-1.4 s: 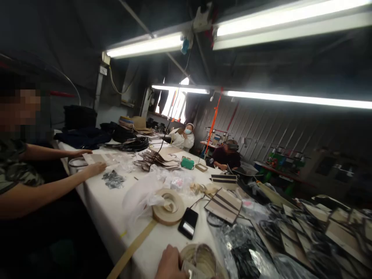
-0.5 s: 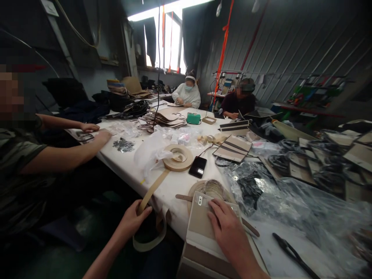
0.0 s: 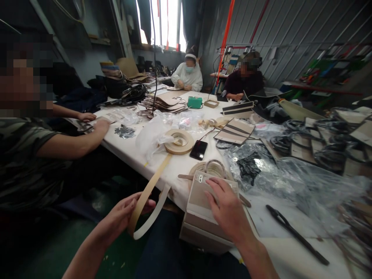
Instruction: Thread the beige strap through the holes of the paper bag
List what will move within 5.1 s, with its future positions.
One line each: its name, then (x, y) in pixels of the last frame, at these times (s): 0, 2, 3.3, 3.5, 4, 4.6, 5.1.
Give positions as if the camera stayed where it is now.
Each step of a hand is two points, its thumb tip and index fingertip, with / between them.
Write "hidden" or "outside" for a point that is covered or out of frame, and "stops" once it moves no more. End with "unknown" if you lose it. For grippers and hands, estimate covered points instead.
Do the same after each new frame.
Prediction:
beige striped bag panel with handles: (208, 211) (211, 199) (210, 210) (209, 210) (207, 211) (207, 210) (203, 211)
long beige strap: (137, 213) (147, 181) (160, 175) (156, 177) (153, 177) (151, 177) (163, 161)
left hand: (137, 198)/(148, 195) (161, 189)/(161, 198) (213, 180)/(205, 184) (212, 178)/(206, 180) (209, 181)/(205, 179) (210, 181)/(205, 180) (210, 182)/(204, 187)
right hand: (209, 192)/(205, 181) (205, 196)/(201, 191) (223, 182)/(222, 178) (222, 181)/(227, 170) (222, 183)/(223, 171) (217, 182)/(214, 183) (215, 185)/(212, 186)

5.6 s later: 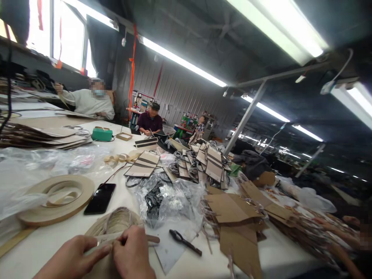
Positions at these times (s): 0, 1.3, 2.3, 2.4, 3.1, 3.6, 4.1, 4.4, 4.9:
beige striped bag panel with handles: (105, 265) outside outside outside outside outside outside outside outside
long beige strap: (12, 244) outside outside outside outside outside outside outside outside
right hand: (120, 245)/(117, 244) (108, 260)/(107, 246) (106, 251)/(103, 261) (104, 246)/(99, 256) (99, 243)/(100, 249) (97, 245)/(95, 251) (96, 249)/(93, 249) (94, 253)/(90, 256) (92, 254)/(90, 263)

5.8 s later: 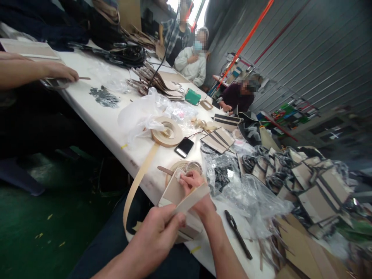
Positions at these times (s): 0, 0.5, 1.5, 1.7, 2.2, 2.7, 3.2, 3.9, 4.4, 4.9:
beige striped bag panel with handles: (183, 203) (185, 205) (184, 201) (184, 201) (184, 201) (181, 199) (179, 200) (180, 199) (178, 196) (187, 204)
long beige strap: (127, 211) (130, 208) (154, 196) (149, 205) (154, 208) (160, 198) (160, 199) (160, 201) (160, 205) (130, 199)
left hand: (188, 216)/(181, 236) (172, 210)/(170, 221) (208, 223)/(204, 219) (208, 215)/(205, 224) (213, 205)/(208, 217) (210, 199)/(207, 212) (210, 198)/(207, 210) (210, 199)/(207, 211) (209, 203)/(207, 211) (190, 192)/(188, 203)
right hand: (182, 180)/(179, 178) (175, 193)/(175, 179) (203, 212)/(192, 216) (213, 209)/(207, 209) (215, 191)/(211, 195) (211, 188)/(207, 191) (207, 187)/(208, 186) (205, 191)/(201, 191) (206, 191)/(201, 196) (203, 196)/(199, 189)

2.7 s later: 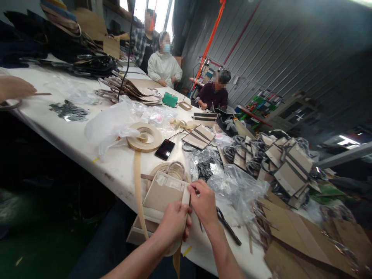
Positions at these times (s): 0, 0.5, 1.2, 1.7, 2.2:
beige striped bag panel with handles: (161, 205) (160, 206) (162, 205) (161, 203) (170, 210)
long beige strap: (140, 209) (140, 210) (141, 212) (142, 217) (98, 217)
left hand: (191, 199)/(191, 212) (191, 197)/(191, 211) (191, 199)/(191, 212) (191, 203)/(191, 212) (166, 196)/(166, 207)
right hand: (192, 187)/(188, 191) (188, 187)/(190, 186) (187, 192)/(183, 192) (188, 191)/(184, 197) (185, 197)/(181, 191)

